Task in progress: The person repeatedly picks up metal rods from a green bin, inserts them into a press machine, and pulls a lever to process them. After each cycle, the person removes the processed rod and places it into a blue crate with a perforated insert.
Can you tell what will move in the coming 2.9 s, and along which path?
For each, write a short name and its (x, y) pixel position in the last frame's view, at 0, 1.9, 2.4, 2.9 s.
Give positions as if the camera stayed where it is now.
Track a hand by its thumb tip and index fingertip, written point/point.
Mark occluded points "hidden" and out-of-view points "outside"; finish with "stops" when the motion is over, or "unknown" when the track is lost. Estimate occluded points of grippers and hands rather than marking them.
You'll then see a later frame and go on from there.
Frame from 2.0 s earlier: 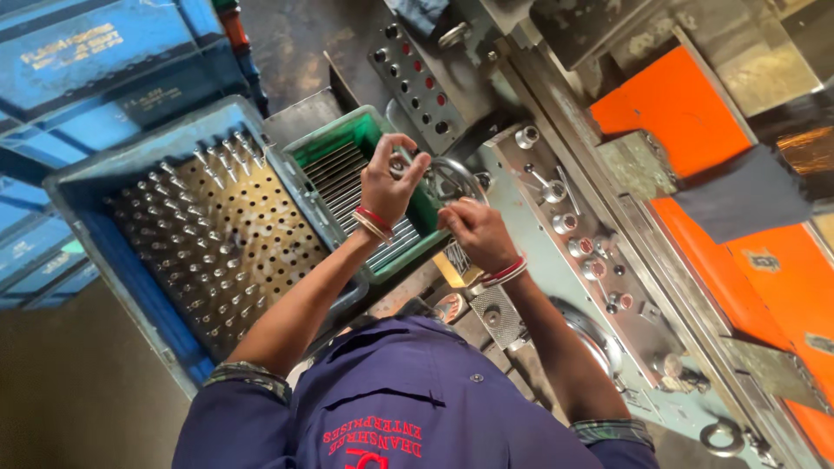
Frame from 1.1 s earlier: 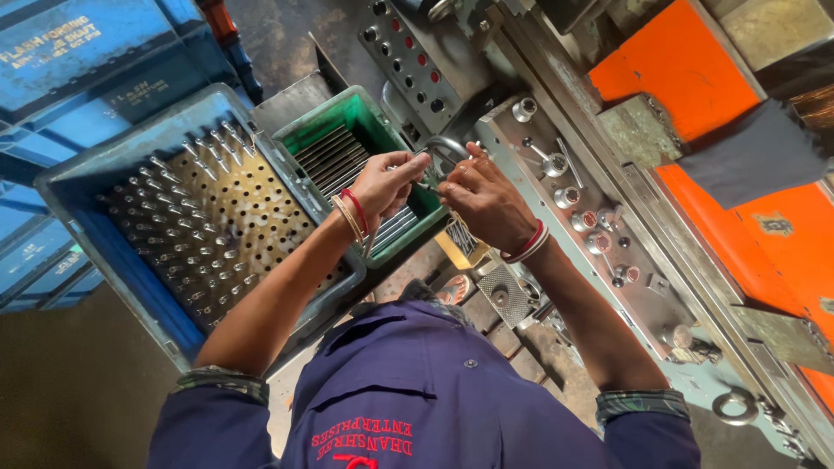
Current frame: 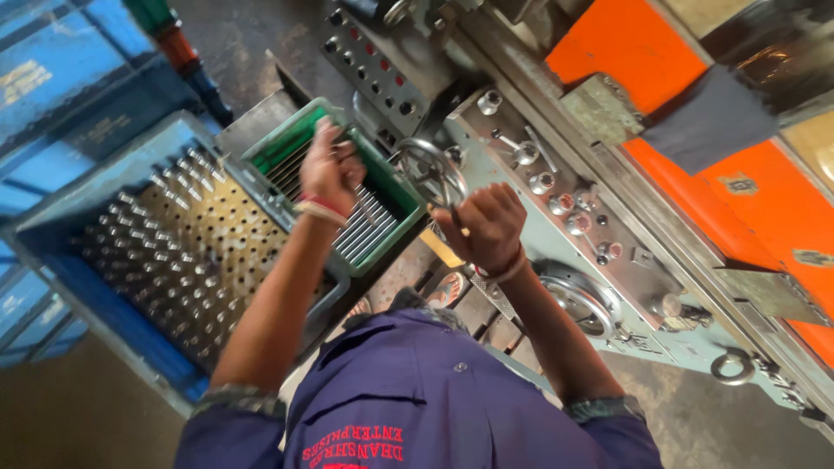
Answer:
steel rod: (356, 191) (794, 32) (733, 120) (789, 104)
metal clamp ring: (341, 147) outside hidden hidden
left hand: (329, 121)/(341, 134) outside (824, 36)/(811, 60) outside
right hand: (432, 211)/(464, 222) outside unknown

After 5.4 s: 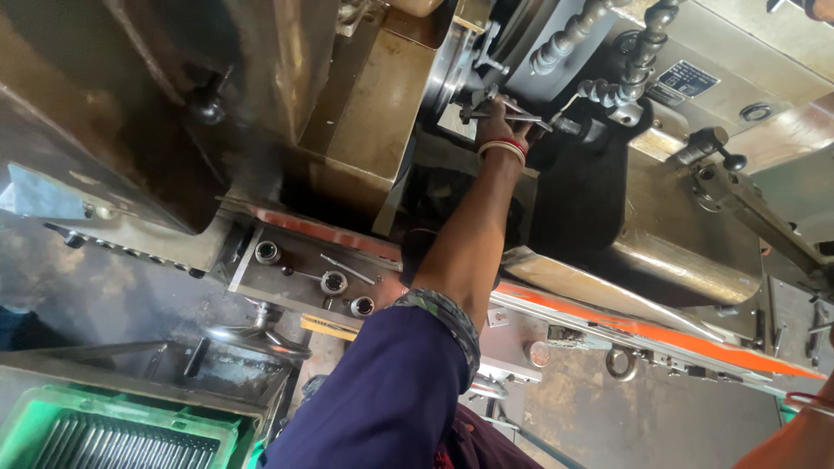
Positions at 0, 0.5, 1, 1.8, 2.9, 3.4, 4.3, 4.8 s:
steel rod: (508, 117) (516, 117) (509, 120) (536, 137) (49, 433) outside outside hidden
small hex key: hidden hidden hidden hidden (84, 423) outside outside outside
metal clamp ring: (469, 115) (468, 119) (464, 122) (511, 109) (67, 422) outside hidden hidden
left hand: (494, 77)/(500, 76) (492, 77)/(492, 71) (486, 78)/(489, 70) (541, 90)/(542, 78) (54, 395)/(79, 405) (54, 449)/outside outside outside

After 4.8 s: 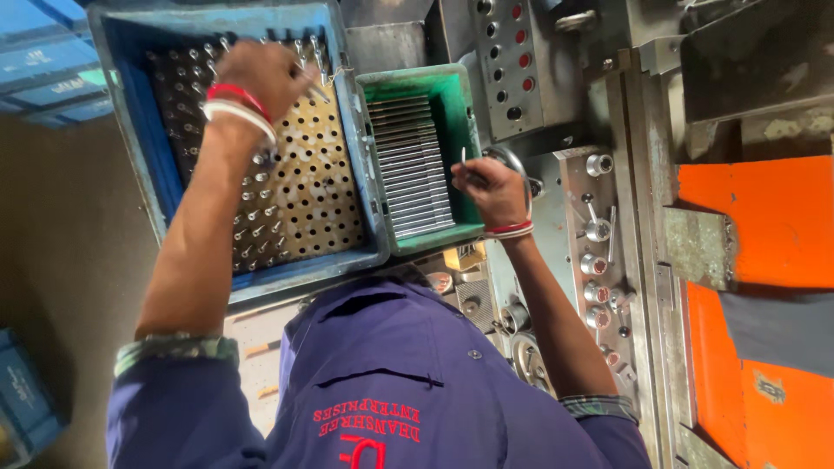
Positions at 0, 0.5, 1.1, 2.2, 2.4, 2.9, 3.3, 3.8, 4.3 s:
steel rod: (308, 82) (440, 183) (457, 177) (411, 229) (464, 197) (403, 157) (400, 168) (795, 191) outside
small hex key: (464, 159) (478, 194) (480, 242) (470, 232) (475, 247) (532, 308) (501, 431) hidden hidden
metal clamp ring: hidden (409, 142) (461, 176) (459, 214) (478, 198) (410, 135) (418, 131) outside outside
left hand: (324, 69)/(299, 75) (416, 120)/(418, 148) (489, 180)/(476, 179) (494, 201)/(473, 221) (508, 208)/(494, 223) (422, 116)/(425, 122) (431, 116)/(434, 118) outside outside
right hand: (453, 179)/(454, 166) (472, 210)/(479, 215) (476, 241)/(478, 243) (473, 250)/(479, 250) (475, 251)/(479, 275) (537, 318)/(534, 325) (493, 419)/(493, 427) outside outside

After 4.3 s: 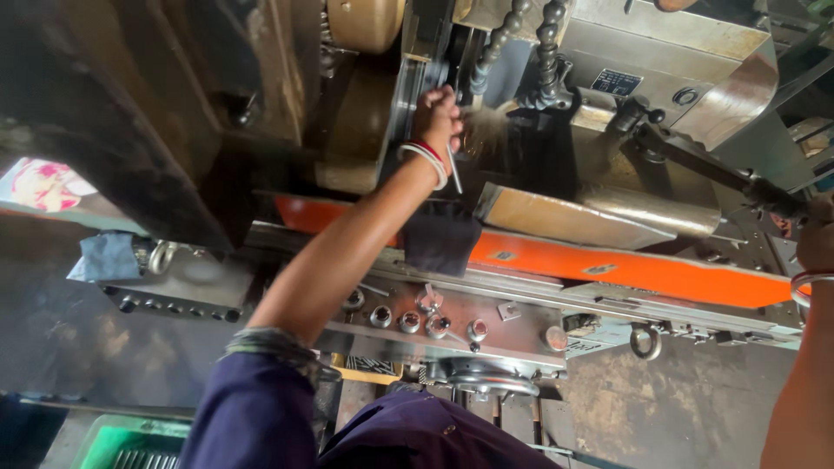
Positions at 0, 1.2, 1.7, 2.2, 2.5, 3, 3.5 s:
steel rod: (452, 163) hidden hidden (491, 177) (503, 150) (496, 154) (493, 152)
left hand: (454, 83)/(454, 85) (501, 151)/(498, 156) (486, 133)/(487, 136) (490, 102)/(497, 116) (484, 80)/(490, 96) (477, 80)/(485, 91) (478, 81)/(482, 105)
right hand: (818, 197)/(807, 217) (782, 186)/(799, 181) (779, 191)/(784, 197) (797, 193)/(791, 204) (803, 190)/(796, 201) (803, 196)/(797, 209) (804, 194)/(792, 203)

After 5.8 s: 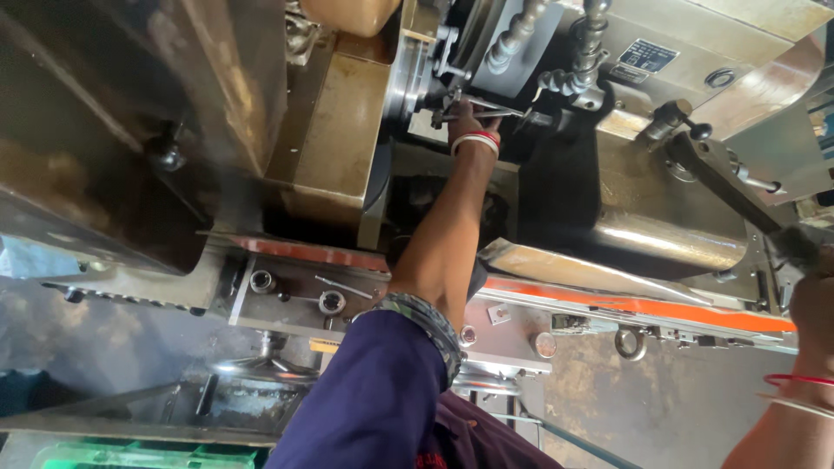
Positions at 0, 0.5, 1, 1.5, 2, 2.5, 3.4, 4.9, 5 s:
steel rod: (480, 115) (499, 143) (198, 281) (120, 430) outside outside hidden hidden hidden
small hex key: hidden hidden hidden (156, 419) outside outside outside outside outside
metal clamp ring: (440, 119) (461, 120) (195, 277) (135, 420) outside outside hidden outside outside
long metal lever: (732, 193) (746, 204) stops
left hand: (457, 81)/(454, 78) (490, 104)/(491, 85) (229, 281)/(214, 270) (117, 396)/(139, 410) outside outside outside outside outside
right hand: (797, 262)/(812, 253) (559, 369)/(548, 349) (280, 335)/(279, 281) (162, 405)/(178, 423) outside outside outside outside outside

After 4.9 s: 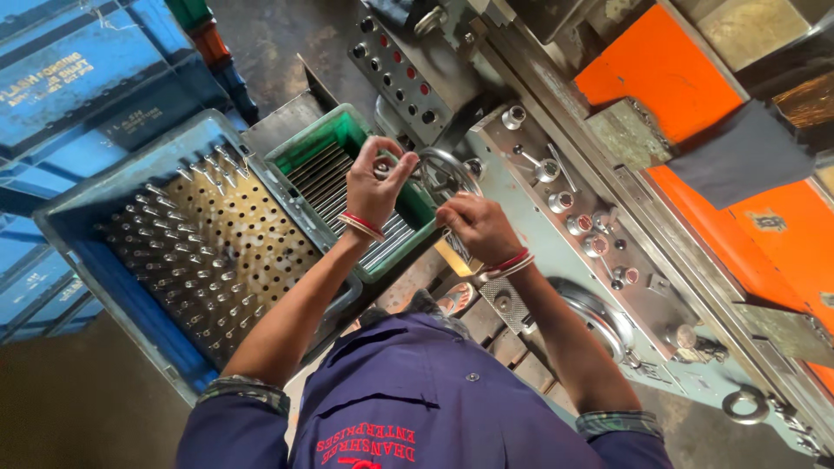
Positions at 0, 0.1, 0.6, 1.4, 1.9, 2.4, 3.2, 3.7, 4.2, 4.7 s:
steel rod: (382, 167) (382, 178) (364, 236) (328, 190) (362, 228) (358, 188) (812, 48) hidden hidden hidden
small hex key: (443, 212) (444, 207) (420, 206) (509, 257) (536, 334) hidden hidden hidden hidden hidden
metal clamp ring: (386, 164) (388, 176) (397, 191) (326, 177) (358, 197) (360, 148) outside hidden hidden hidden
left hand: (408, 157)/(400, 161) (413, 161)/(403, 177) (414, 182)/(412, 201) (318, 154)/(325, 162) (359, 180)/(361, 176) (372, 140)/(374, 141) outside outside (817, 136)/(811, 136) (830, 110)/(827, 107)
right hand: (438, 214)/(438, 218) (443, 214)/(442, 216) (431, 218)/(435, 210) (517, 260)/(519, 291) (532, 336)/(519, 351) (569, 374)/(574, 378) outside unknown

